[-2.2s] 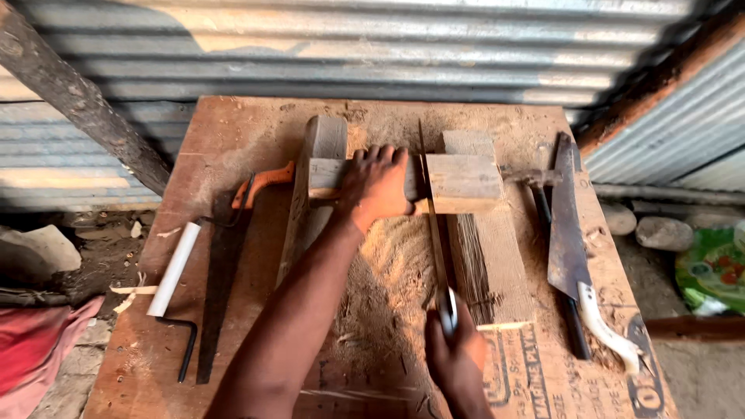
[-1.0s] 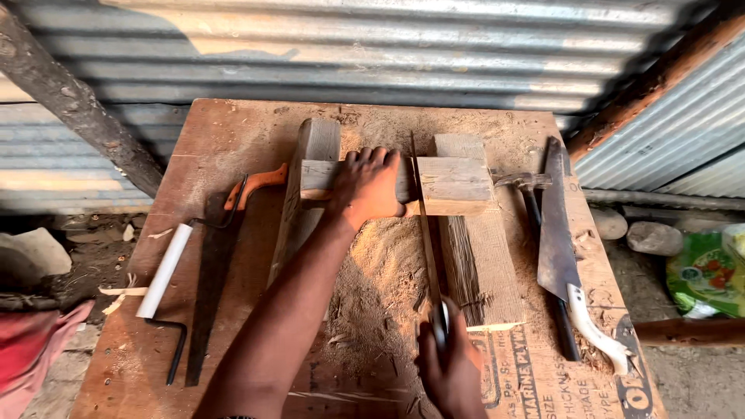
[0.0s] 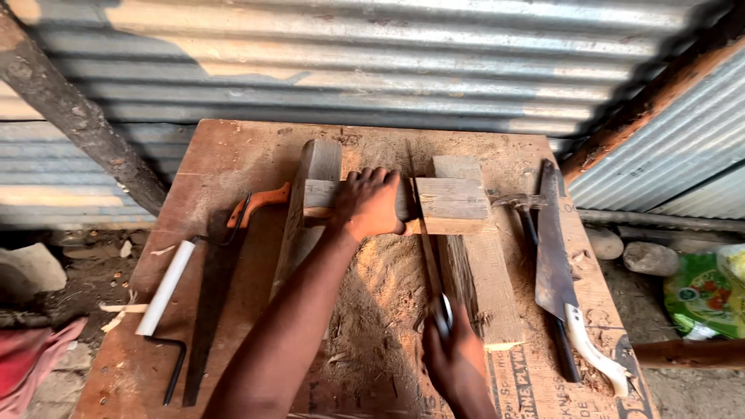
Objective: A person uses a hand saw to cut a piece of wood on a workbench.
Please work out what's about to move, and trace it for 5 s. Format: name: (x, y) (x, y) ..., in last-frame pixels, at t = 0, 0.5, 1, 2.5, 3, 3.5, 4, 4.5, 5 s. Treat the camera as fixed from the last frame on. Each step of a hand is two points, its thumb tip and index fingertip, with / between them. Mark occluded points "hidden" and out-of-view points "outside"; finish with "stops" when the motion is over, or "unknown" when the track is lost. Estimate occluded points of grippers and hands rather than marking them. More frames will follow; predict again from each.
hand saw with black and white handle: (428, 248) (423, 222) (420, 209) (435, 270) (430, 262) (426, 239) (423, 221) (424, 209) (429, 229)
left hand: (408, 231)/(396, 170) (403, 228)/(395, 171) (385, 198)/(395, 172) (407, 233)/(396, 171) (405, 229)/(395, 171) (404, 228)/(396, 169) (405, 231)/(395, 170) (391, 194)/(396, 171) (392, 202)/(396, 169)
right hand: (430, 319)/(434, 304) (427, 277)/(434, 261) (425, 264)/(427, 259) (441, 350)/(445, 348) (433, 344)/(446, 318) (428, 303)/(442, 271) (428, 282)/(430, 280) (429, 271)/(435, 256) (432, 292)/(436, 291)

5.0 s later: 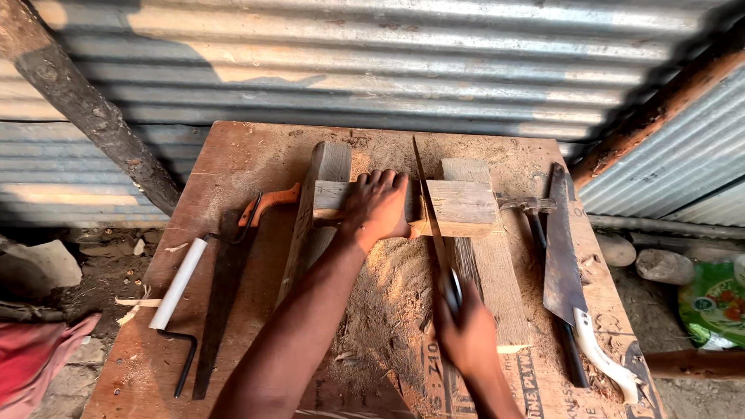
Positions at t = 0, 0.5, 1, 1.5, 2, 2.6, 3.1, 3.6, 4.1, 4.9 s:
hand saw with black and white handle: (435, 230) (440, 255) (441, 268) (439, 273) (436, 254) (435, 262) (431, 228) (429, 208) (431, 221) (434, 257)
left hand: (400, 203)/(404, 171) (410, 223)/(405, 171) (411, 227)/(404, 173) (416, 234)/(405, 171) (417, 235)/(404, 174) (416, 235)/(402, 176) (407, 227)/(404, 172) (402, 214)/(404, 174) (406, 222)/(405, 173) (416, 234)/(404, 175)
right hand: (438, 293)/(443, 292) (446, 330)/(453, 306) (446, 348)/(449, 343) (438, 350)/(457, 322) (440, 329)/(447, 303) (435, 334)/(441, 318) (433, 295)/(445, 266) (428, 265)/(429, 272) (433, 278)/(435, 265) (430, 337)/(444, 309)

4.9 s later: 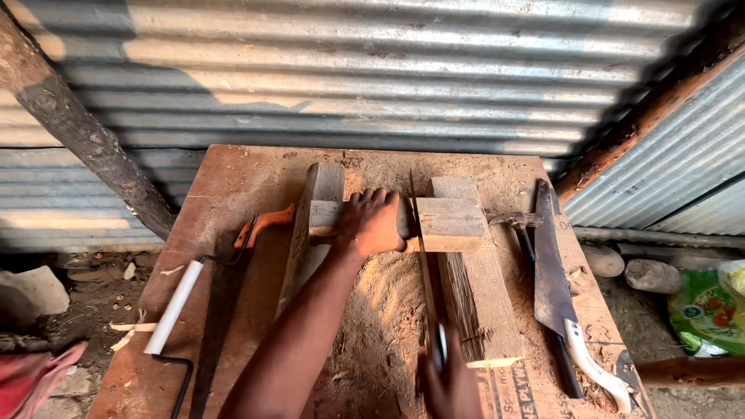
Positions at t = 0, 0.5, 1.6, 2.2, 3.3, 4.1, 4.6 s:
hand saw with black and white handle: (426, 274) (423, 226) (424, 233) (424, 231) (423, 238) (429, 297) (423, 264)
right hand: (424, 353)/(437, 325) (425, 280)/(427, 276) (425, 301)/(423, 303) (426, 301)/(423, 297) (427, 312)/(421, 311) (427, 373)/(428, 361) (422, 338)/(419, 332)

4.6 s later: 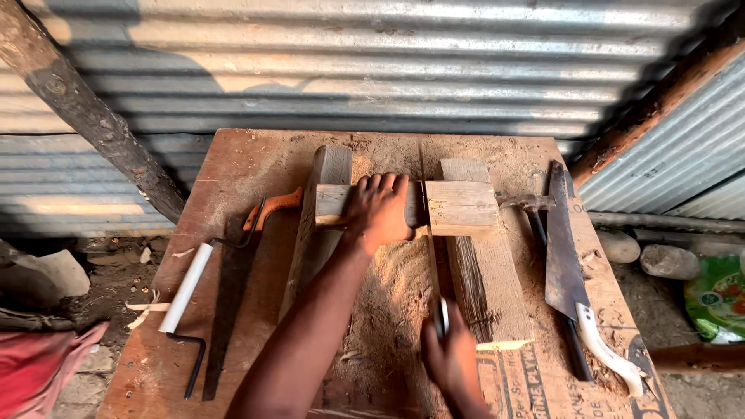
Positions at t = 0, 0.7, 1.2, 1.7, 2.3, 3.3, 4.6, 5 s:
hand saw with black and white handle: (432, 247) (435, 271) (437, 274) (433, 248) (437, 265) (439, 250) (434, 214) (443, 288)
short wooden block: (406, 207) (405, 206) (406, 207) (407, 207) (406, 207) (407, 206) (410, 194) (407, 190)
left hand: (416, 233)/(403, 177) (414, 233)/(404, 171) (410, 232)/(403, 178) (409, 231)/(404, 175) (416, 232)/(405, 174) (416, 232)/(404, 179) (415, 210)/(400, 196) (417, 197)/(393, 188)
right hand: (432, 321)/(429, 315) (437, 354)/(431, 345) (440, 355)/(436, 342) (435, 319)/(426, 319) (435, 340)/(430, 337) (441, 327)/(436, 316) (439, 291)/(434, 290) (448, 370)/(446, 372)

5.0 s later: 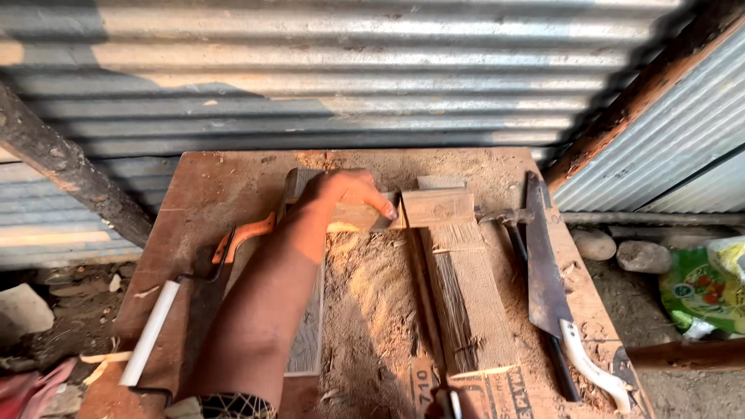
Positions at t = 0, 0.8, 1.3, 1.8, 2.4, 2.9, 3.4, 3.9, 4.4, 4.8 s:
hand saw with black and white handle: (426, 303) (406, 208) (413, 252) (416, 251) (415, 248) (408, 229) (406, 212) (402, 194) (404, 199) (417, 257)
short wooden block: (382, 209) (381, 199) stops
left hand: (392, 216)/(368, 207) (379, 203)/(381, 181) (386, 210)/(380, 168) (386, 209)/(381, 170) (387, 210)/(383, 170) (378, 200)/(380, 170) (373, 200)/(383, 170) (380, 189)/(381, 179) (378, 194)/(382, 175) (377, 200)/(382, 173)
right hand: (435, 389)/(433, 391) (412, 278)/(418, 261) (421, 328)/(423, 328) (421, 328)/(423, 320) (425, 327)/(425, 320) (410, 300)/(414, 283) (411, 281)/(418, 271) (404, 248)/(411, 234) (410, 256)/(412, 261) (426, 333)/(424, 327)

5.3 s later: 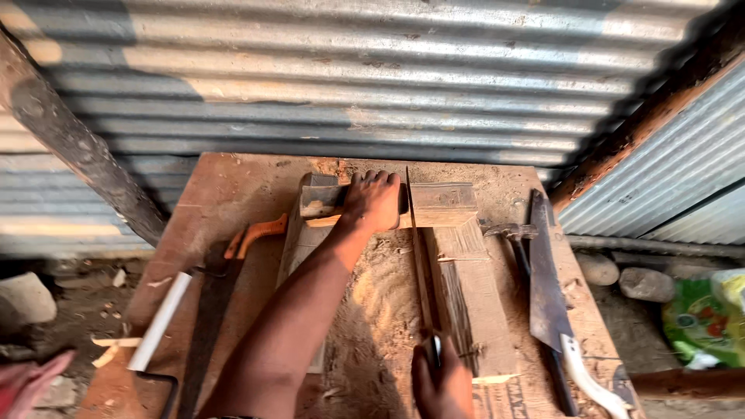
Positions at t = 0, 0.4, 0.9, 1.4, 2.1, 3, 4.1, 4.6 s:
hand saw with black and white handle: (421, 270) (413, 213) (413, 204) (415, 215) (415, 209) (426, 261) (429, 271) (427, 284)
left hand: (387, 208)/(394, 183) (385, 207)/(392, 183) (399, 219)/(392, 189) (398, 219)/(392, 182) (386, 207)/(394, 186) (400, 226)/(397, 184) (390, 211)/(397, 182) (394, 211)/(399, 183)
right hand: (420, 350)/(425, 345) (416, 270)/(415, 262) (411, 268)/(413, 263) (416, 275)/(416, 267) (416, 268)/(417, 279) (427, 339)/(427, 346) (435, 349)/(437, 359) (425, 366)/(426, 361)

